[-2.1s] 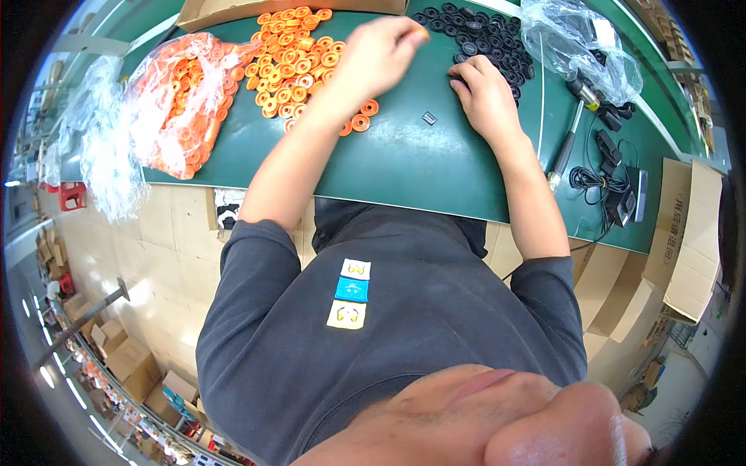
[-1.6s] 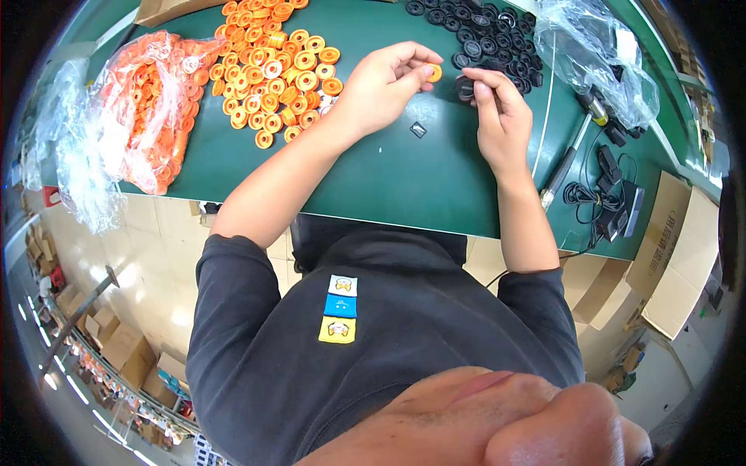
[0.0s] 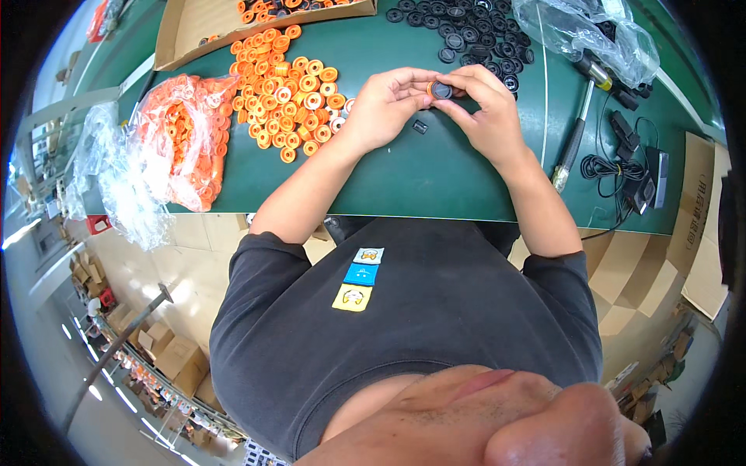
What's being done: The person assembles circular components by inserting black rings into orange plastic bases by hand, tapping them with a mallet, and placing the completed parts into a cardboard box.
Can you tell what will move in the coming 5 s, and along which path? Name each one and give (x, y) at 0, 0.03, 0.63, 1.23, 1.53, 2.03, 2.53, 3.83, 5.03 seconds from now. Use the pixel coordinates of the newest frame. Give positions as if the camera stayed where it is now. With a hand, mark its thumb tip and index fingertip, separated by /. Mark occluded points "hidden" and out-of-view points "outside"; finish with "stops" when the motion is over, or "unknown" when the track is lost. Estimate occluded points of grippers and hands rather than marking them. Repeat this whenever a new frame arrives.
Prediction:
mallet with black and yellow head: (579, 122) (579, 122) (579, 122) (579, 122) (579, 122) (579, 122) (579, 122) (566, 164) (566, 136)
left hand: (428, 97)/(441, 76) (427, 97)/(440, 77) (427, 100)/(437, 78) (428, 97)/(439, 78) (427, 97)/(441, 79) (428, 94)/(441, 81) (434, 86)/(437, 73) (420, 80)/(422, 63) (435, 95)/(432, 83)
right hand: (440, 103)/(442, 78) (440, 103)/(441, 78) (438, 107)/(442, 81) (439, 102)/(443, 78) (438, 105)/(444, 81) (438, 106)/(445, 84) (442, 89)/(443, 71) (554, 190)/(559, 162) (558, 158)/(565, 133)

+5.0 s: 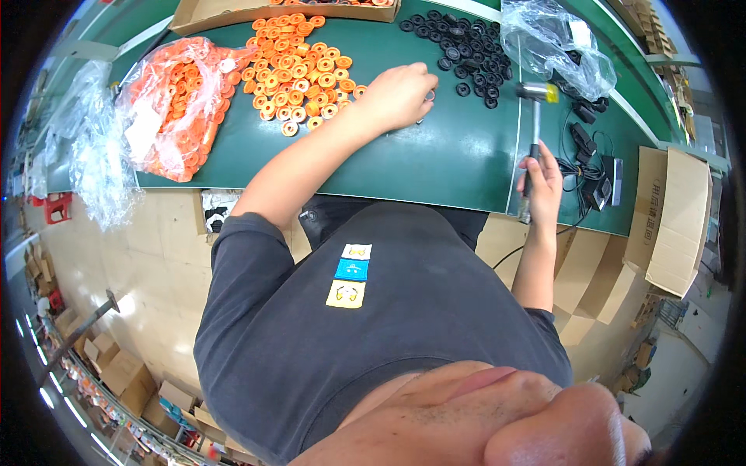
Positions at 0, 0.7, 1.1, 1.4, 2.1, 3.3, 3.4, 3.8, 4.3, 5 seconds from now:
orange plastic base: hidden hidden (377, 39) (418, 47) (426, 57) (440, 73) stops
left hand: (429, 98)/(427, 88) (349, 57)/(339, 53) (378, 36)/(371, 37) (410, 40)/(410, 34) (426, 68)/(426, 51) (435, 81)/(444, 66) stops
right hand: (528, 160)/(533, 140) (512, 281)/(523, 302) (516, 270)/(522, 268) (448, 108)/(445, 79) (439, 86)/(441, 72) (442, 83)/(450, 64) (441, 85)/(449, 67) (439, 89)/(447, 69) stops

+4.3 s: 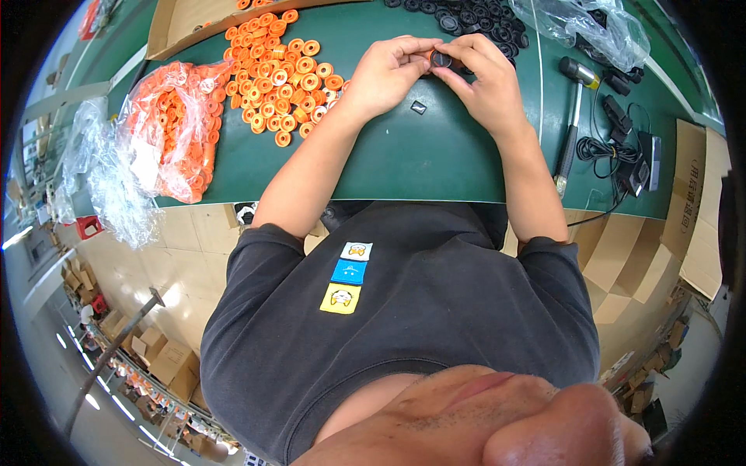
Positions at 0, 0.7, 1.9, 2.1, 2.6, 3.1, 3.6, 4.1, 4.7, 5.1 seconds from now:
mallet with black and yellow head: (574, 126) (574, 126) (574, 126) (574, 126) (574, 126) (522, 152) (504, 142) (580, 119) stops
orange plastic base: (436, 58) (437, 57) (436, 50) (437, 53) (446, 87) (443, 86) (443, 86) (441, 81) outside hidden
black plastic ring: (441, 58) (439, 57) (436, 51) (438, 53) (446, 86) (443, 85) (443, 85) (441, 79) outside hidden
black plastic ring: hidden hidden hidden hidden hidden hidden hidden hidden (495, 65) (462, 56)
left hand: (428, 60)/(440, 44) (430, 58)/(441, 43) (434, 50)/(435, 39) (434, 49)/(435, 38) (443, 74)/(447, 63) (425, 49)/(428, 37) (431, 63)/(435, 46) (442, 87)/(445, 72) outside (320, 47)/(309, 38)
right hand: (438, 72)/(441, 48) (435, 69)/(440, 44) (440, 56)/(436, 43) (441, 57)/(438, 43) (564, 131)/(576, 121) (519, 165)/(522, 136) (503, 153)/(506, 123) (568, 123)/(572, 104) (495, 87)/(499, 64) (454, 68)/(456, 45)

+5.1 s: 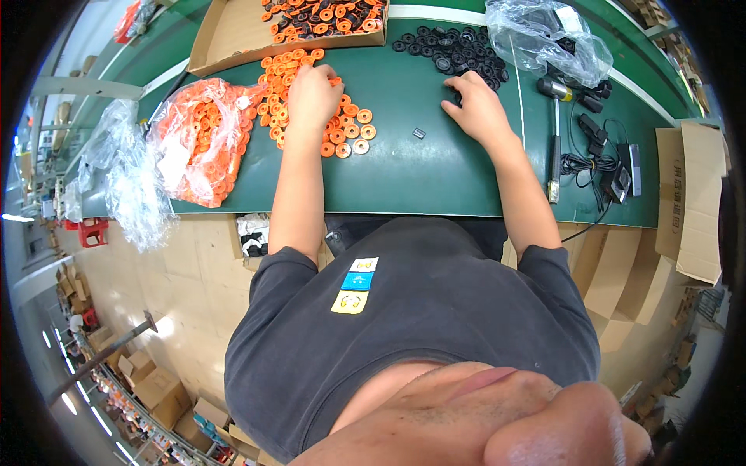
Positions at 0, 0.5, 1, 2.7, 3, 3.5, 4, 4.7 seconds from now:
orange plastic base: (336, 82) (424, 86) (428, 92) (439, 95) stops
black plastic ring: (455, 93) (453, 98) (453, 95) (443, 95) (442, 96) stops
left hand: (339, 83)/(330, 76) (421, 80)/(418, 71) (429, 100)/(429, 84) (436, 100)/(442, 85) (434, 101)/(440, 85) (434, 94)/(438, 86) (436, 94)/(438, 85) (433, 94)/(428, 83)

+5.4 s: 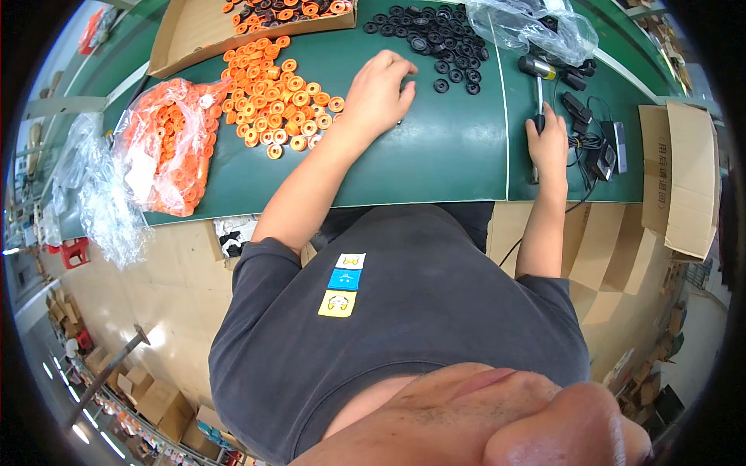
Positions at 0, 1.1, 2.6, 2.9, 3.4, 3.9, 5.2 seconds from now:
mallet with black and yellow head: (540, 114) (459, 133) (538, 117) stops
orange plastic base: hidden hidden hidden hidden hidden (352, 71) (415, 71)
left hand: (411, 83)/(412, 76) (458, 270)/(459, 251) (394, 31)/(390, 21) (314, 24)/(292, 8) (352, 122)/(324, 85) (362, 73)/(354, 58) (415, 76)/(419, 66)
right hand: (530, 121)/(544, 107) (462, 142)/(455, 112) (512, 105)/(524, 83) (454, 107)/(456, 81) (429, 86)/(432, 73) (429, 86)/(438, 77) (428, 81)/(430, 59)

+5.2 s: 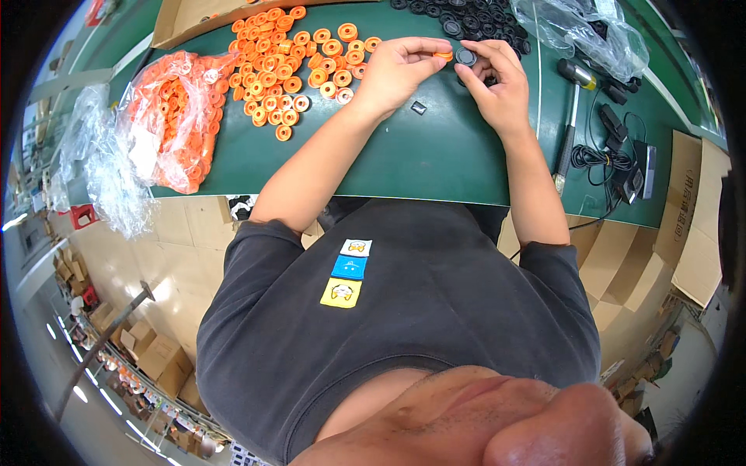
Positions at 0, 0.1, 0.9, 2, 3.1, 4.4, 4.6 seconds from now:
black plastic ring: (465, 56) (464, 56) (460, 57) (460, 58) (449, 63) stops
right hand: (458, 69)/(462, 45) (458, 69)/(460, 45) (455, 68)/(456, 44) (460, 70)/(462, 47) (450, 76)/(453, 52) (453, 67)/(448, 56) (453, 67)/(448, 57)

